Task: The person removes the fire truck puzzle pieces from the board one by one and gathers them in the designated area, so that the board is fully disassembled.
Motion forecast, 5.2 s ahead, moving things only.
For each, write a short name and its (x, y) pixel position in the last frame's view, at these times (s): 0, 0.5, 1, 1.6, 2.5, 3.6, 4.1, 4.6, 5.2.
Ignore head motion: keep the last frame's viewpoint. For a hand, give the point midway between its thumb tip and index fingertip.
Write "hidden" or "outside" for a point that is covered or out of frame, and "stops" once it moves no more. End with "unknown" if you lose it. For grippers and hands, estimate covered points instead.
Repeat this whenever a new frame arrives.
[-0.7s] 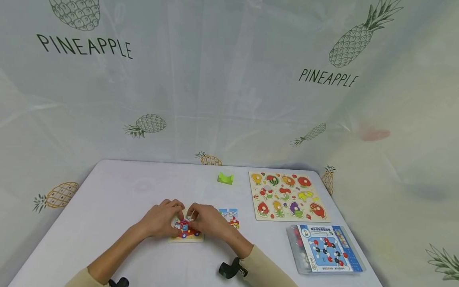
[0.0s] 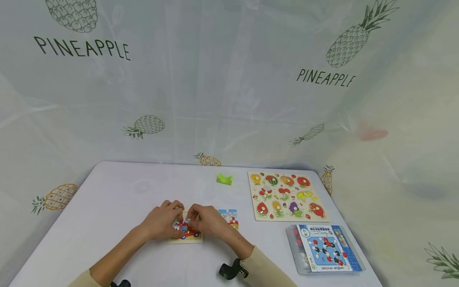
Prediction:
red fire truck center puzzle piece: (186, 226) (194, 228) (218, 231) (223, 227) (222, 227) hidden hidden hidden (223, 226)
right hand: (187, 225) (196, 225) (220, 228) (225, 224) (223, 223) (210, 224) (184, 228) (181, 229) (179, 229)

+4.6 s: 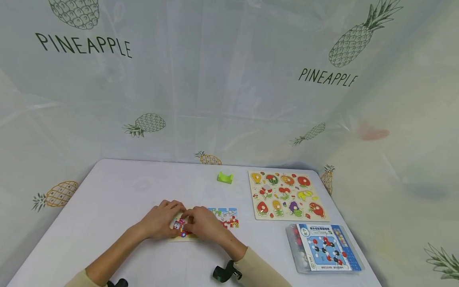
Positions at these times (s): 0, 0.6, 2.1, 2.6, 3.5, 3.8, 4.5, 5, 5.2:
white and red truck cab puzzle piece: (177, 225) (177, 225) (210, 224) (210, 224) (211, 225) (211, 224) hidden hidden hidden
left hand: (182, 226) (182, 225) (181, 225) (182, 225) (182, 226) (182, 227) (182, 234) stops
right hand: (182, 227) (179, 227) (213, 224) (212, 224) (213, 225) (213, 223) (197, 233) stops

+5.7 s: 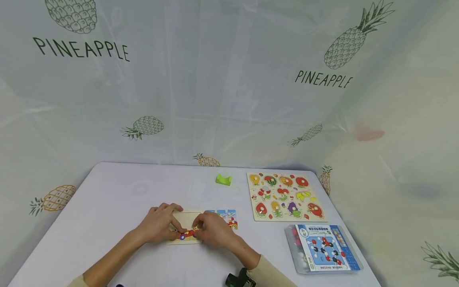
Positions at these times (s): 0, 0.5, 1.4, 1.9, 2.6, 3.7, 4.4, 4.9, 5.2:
truck rear wheel corner puzzle piece: (194, 234) (198, 232) (235, 236) stops
truck front wheel edge puzzle piece: (183, 237) (183, 237) (183, 237) (183, 237) (183, 237) (183, 237) (183, 236) (183, 236) (192, 231)
right hand: (194, 235) (199, 229) (235, 236) (235, 236) (235, 234) (188, 240) (187, 239) (188, 236) (196, 231)

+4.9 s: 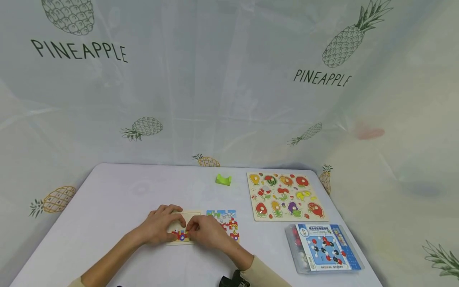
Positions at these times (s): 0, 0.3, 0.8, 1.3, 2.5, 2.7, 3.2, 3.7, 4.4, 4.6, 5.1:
truck front wheel edge puzzle piece: (183, 237) (192, 231) (217, 231) (221, 238) (220, 239) (220, 239) (223, 237) (225, 236) (225, 236) (225, 236) hidden
truck front bumper corner puzzle piece: (176, 235) (176, 235) (176, 235) (176, 235) (176, 235) (176, 235) (175, 235) (175, 234) (175, 235) (175, 234) (193, 232)
right hand: (188, 237) (196, 231) (217, 229) (224, 239) (224, 240) (224, 240) (198, 238) (176, 239) (174, 235) (176, 233) (195, 228)

